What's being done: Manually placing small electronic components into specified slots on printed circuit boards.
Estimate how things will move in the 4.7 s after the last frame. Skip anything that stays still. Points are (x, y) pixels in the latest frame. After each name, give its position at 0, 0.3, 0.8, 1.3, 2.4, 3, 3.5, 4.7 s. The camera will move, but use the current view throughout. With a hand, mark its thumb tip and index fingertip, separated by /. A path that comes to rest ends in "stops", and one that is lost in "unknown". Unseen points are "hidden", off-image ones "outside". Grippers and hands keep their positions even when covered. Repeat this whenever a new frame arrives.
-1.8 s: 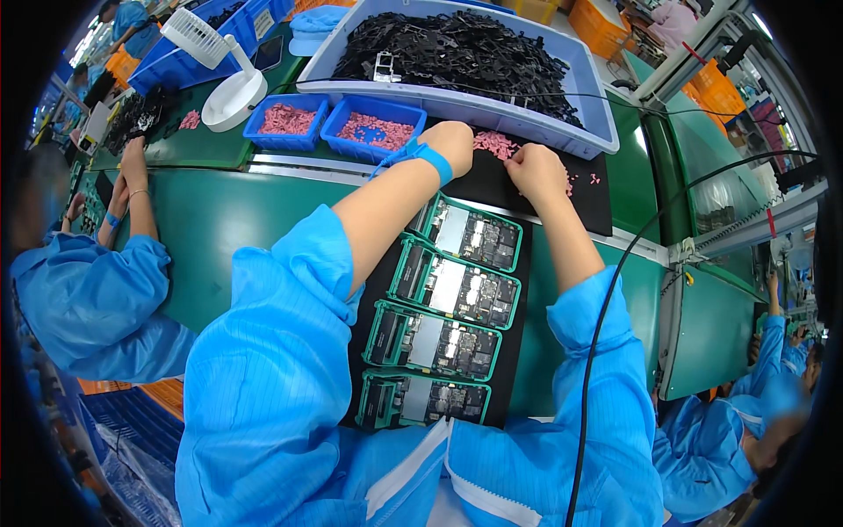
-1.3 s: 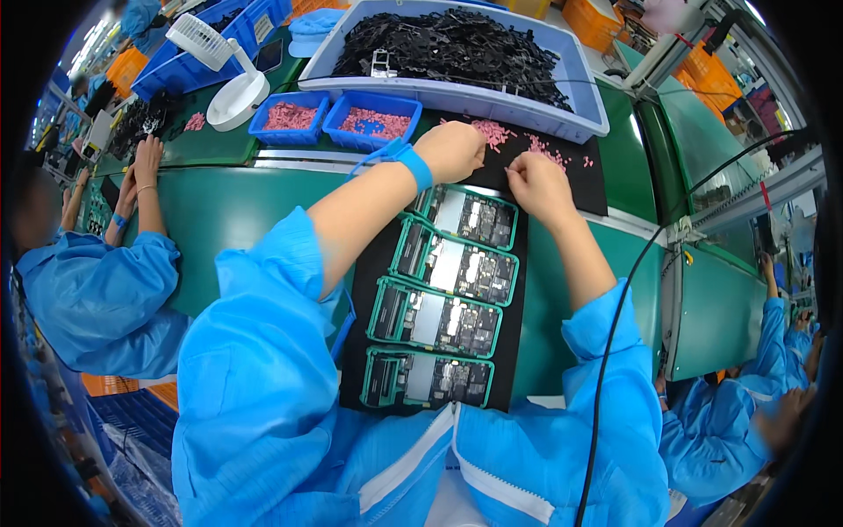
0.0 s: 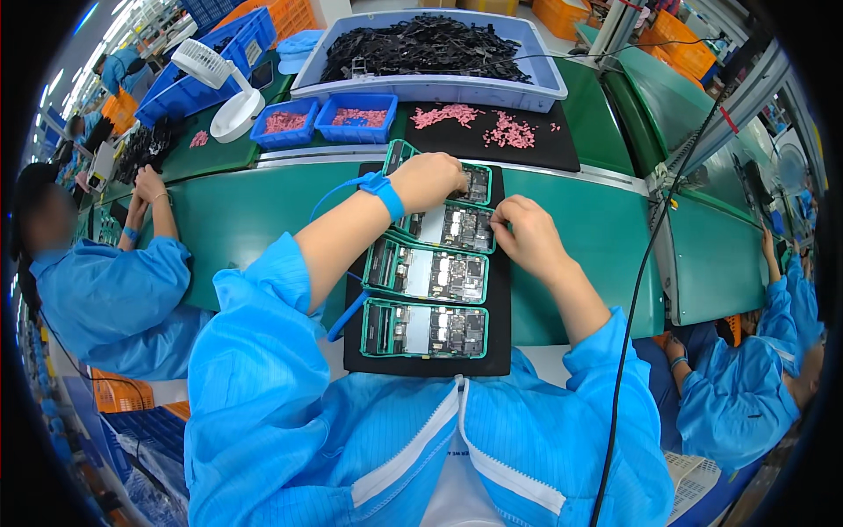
black tray with four green circuit board housings: (429, 256) (429, 256) (429, 256) (429, 256) (429, 256) (436, 260) (437, 258) (642, 273)
left hand: (449, 191)/(456, 190) (457, 198)/(454, 194) (413, 147)/(420, 138) (361, 168)/(362, 165) (363, 169)/(364, 165) (359, 169)/(361, 166) (360, 169)/(361, 165) (361, 159)/(360, 152)
right hand: (496, 225)/(500, 223) (490, 230)/(491, 227) (492, 230)/(492, 225) (492, 245)/(495, 242) (504, 246)/(476, 240) (502, 171)/(506, 185) (499, 176)/(491, 174) (689, 315)/(692, 315)

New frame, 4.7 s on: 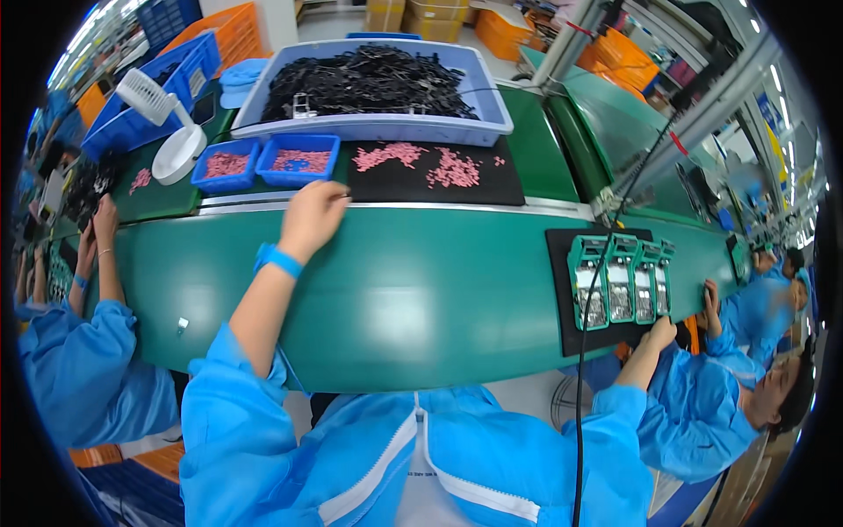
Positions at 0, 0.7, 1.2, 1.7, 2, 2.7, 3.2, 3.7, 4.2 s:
left hand: (343, 202)/(340, 194) (413, 167)/(414, 160) (394, 190)/(396, 171) (401, 186)/(394, 157) (435, 197)/(444, 162) (452, 208)/(462, 177) (407, 190)/(409, 148) (397, 195)/(405, 161) (375, 182)/(381, 152)
right hand: (664, 309)/(665, 309) (487, 288)/(482, 279) (429, 213)/(423, 209) (425, 212)/(418, 209) (455, 200)/(452, 194) (474, 189)/(471, 185) stops

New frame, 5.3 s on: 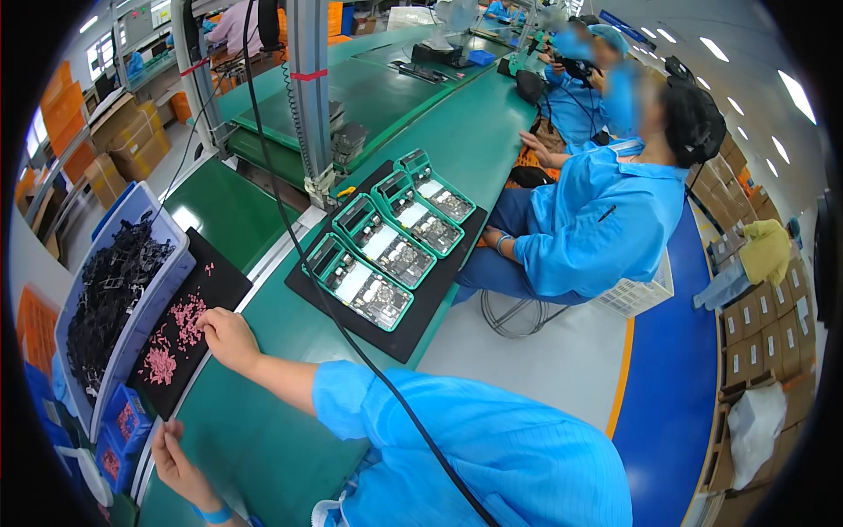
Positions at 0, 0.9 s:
left hand: (165, 435)/(161, 420) (223, 317)/(209, 307)
right hand: (207, 324)/(203, 325) (241, 286)/(235, 282)

